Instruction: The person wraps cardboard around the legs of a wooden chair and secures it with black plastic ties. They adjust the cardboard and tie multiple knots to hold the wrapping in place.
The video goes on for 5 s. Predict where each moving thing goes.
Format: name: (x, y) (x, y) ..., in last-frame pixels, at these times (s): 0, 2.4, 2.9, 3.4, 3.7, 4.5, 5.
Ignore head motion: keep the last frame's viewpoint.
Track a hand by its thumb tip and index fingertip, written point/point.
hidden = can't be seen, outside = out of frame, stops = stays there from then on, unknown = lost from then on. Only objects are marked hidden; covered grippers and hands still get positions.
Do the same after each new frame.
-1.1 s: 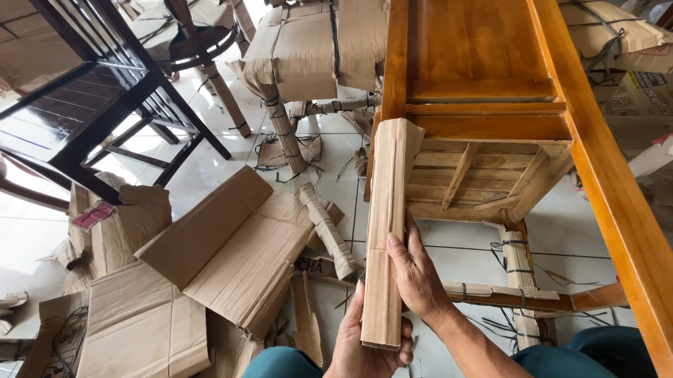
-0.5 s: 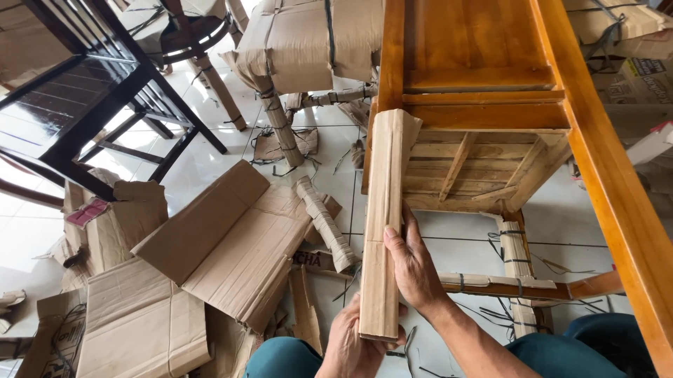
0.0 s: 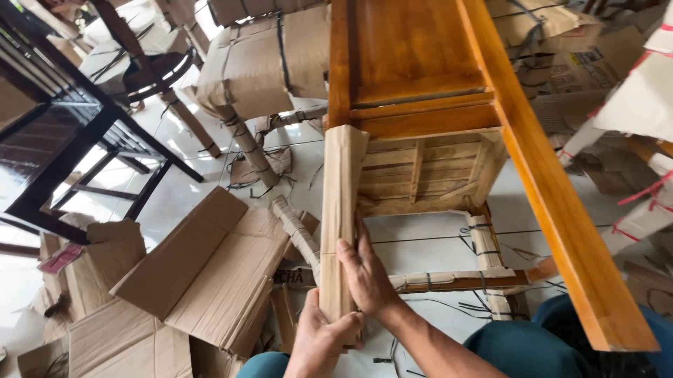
folded cardboard sleeve: (341, 231) hidden hidden (318, 218) (322, 223) (339, 225) (335, 226)
blue plastic basin of ties: hidden outside outside outside outside outside (476, 372)

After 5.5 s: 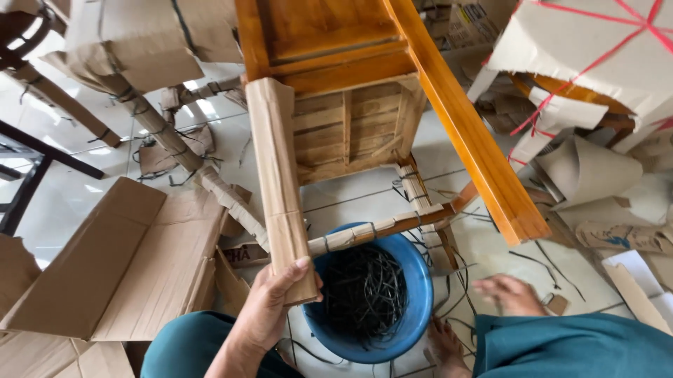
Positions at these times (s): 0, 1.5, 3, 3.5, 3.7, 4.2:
folded cardboard sleeve: (281, 189) (295, 198) (278, 183) stops
black plastic tie: hidden (277, 256) (280, 241) (297, 239) (301, 233) (303, 237)
left hand: (306, 260)/(315, 276) (284, 254)/(288, 273) (283, 233)/(290, 249) (293, 230)/(291, 254) (293, 232)/(293, 251) (296, 235)/(295, 247)
right hand: (485, 282)/(475, 283) (331, 250)/(325, 259) (289, 227)/(299, 231) (319, 219)/(332, 229) (337, 201)/(352, 213) (305, 252)/(293, 210)

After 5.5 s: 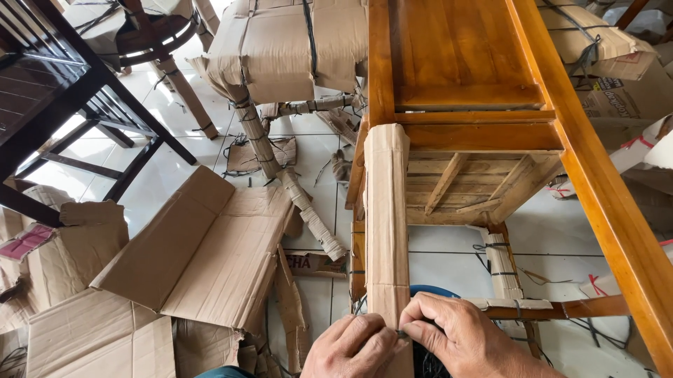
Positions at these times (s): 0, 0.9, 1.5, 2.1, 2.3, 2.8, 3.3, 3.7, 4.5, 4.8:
black plastic tie: (401, 335) (394, 332) (411, 332) (392, 323) (390, 322) (393, 321) (379, 310) (390, 315) stops
left hand: (401, 332)/(390, 337) (388, 321)/(385, 339) (396, 331)/(388, 334) (397, 331)/(386, 342) (397, 330)/(387, 337) (391, 319)/(388, 314) (383, 325)/(373, 299) (386, 334)/(361, 311) (386, 334)/(361, 313) (382, 336)/(365, 320)
right hand: (403, 321)/(412, 335) (409, 330)/(416, 354) (451, 319)/(457, 346) (453, 268)/(421, 260) (406, 327)/(395, 312) (409, 329)/(409, 326) (396, 320)/(389, 310) (397, 319)/(391, 308) (402, 319)/(396, 318) (399, 323)/(385, 308)

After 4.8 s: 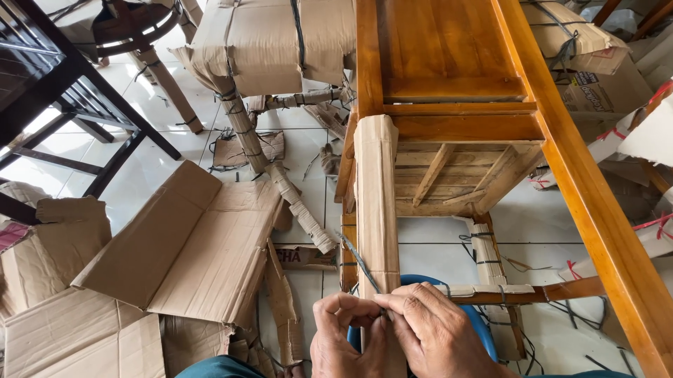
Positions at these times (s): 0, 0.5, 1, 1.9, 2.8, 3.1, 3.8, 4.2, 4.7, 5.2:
black plastic tie: (381, 302) (381, 299) (384, 303) (384, 311) (380, 316) (383, 315) (381, 315) (384, 316) (391, 318) (389, 320)
left hand: (375, 324)/(357, 308) (376, 318)/(369, 308) (377, 320)/(370, 310) (377, 313)/(376, 314) (361, 319)/(363, 332) (375, 327)/(373, 334) (383, 334)/(372, 334) (377, 323)/(378, 328) (382, 327)/(377, 341) (383, 334)/(374, 351)
right hand: (391, 310)/(377, 296) (390, 307)/(382, 297) (392, 305)/(389, 298) (390, 308)/(394, 319) (409, 303)/(424, 318) (409, 305)/(422, 319) (412, 303)/(423, 320) (409, 304)/(423, 316) (413, 308)/(420, 320) (424, 305)/(434, 317)

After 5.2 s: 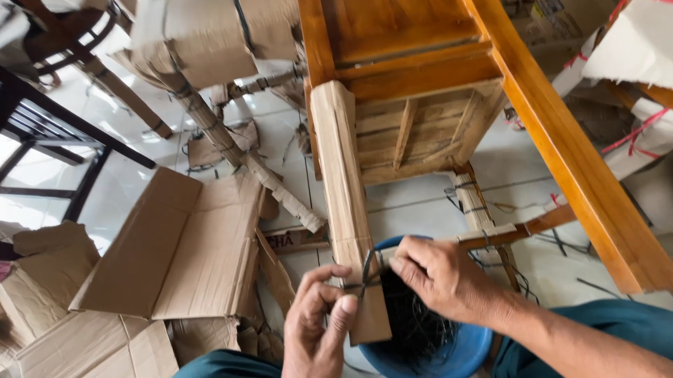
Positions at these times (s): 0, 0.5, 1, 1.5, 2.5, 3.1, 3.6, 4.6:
black plastic tie: hidden hidden (411, 305) (503, 301) (353, 172) (369, 143) (361, 151) (359, 145)
left hand: (349, 298)/(346, 315) (326, 270)/(335, 270) (316, 268)/(333, 278) (316, 266)/(332, 272) (310, 202)/(316, 244) (346, 150)/(326, 158) (333, 136)/(324, 147) (325, 134)/(348, 157)
right hand: (393, 263)/(406, 273) (454, 303)/(430, 302) (424, 301)/(418, 304) (443, 281)/(458, 292) (406, 142)/(408, 162) (387, 137)/(393, 147) (354, 119)/(350, 126) (353, 127)/(346, 128)

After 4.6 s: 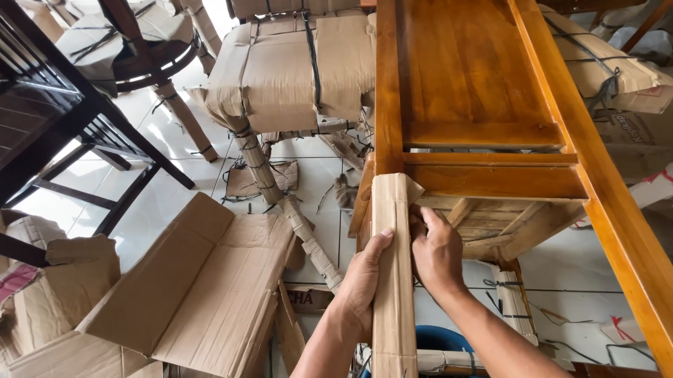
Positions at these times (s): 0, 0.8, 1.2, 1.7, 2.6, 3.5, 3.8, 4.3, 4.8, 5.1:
black plastic tie: (416, 236) (424, 243) (418, 247) (430, 245) (427, 258) (423, 252) (419, 237) (419, 252) (421, 284) (418, 274)
left hand: (390, 229)/(407, 253) (389, 227)/(407, 250) (389, 228)/(405, 251) (389, 227)/(403, 250) (390, 228)/(398, 246) (394, 232)/(415, 260) (388, 228)/(404, 249) (371, 219)/(415, 247) (386, 226)/(409, 240) (381, 223)/(406, 243)
right hand: (414, 217)/(405, 214) (424, 197)/(419, 198) (420, 205)/(412, 209) (428, 192)/(429, 198) (412, 184)/(407, 206) (417, 207)/(407, 207) (420, 216)/(416, 220) (388, 224)/(415, 238) (409, 212)/(405, 232) (414, 213)/(394, 215)

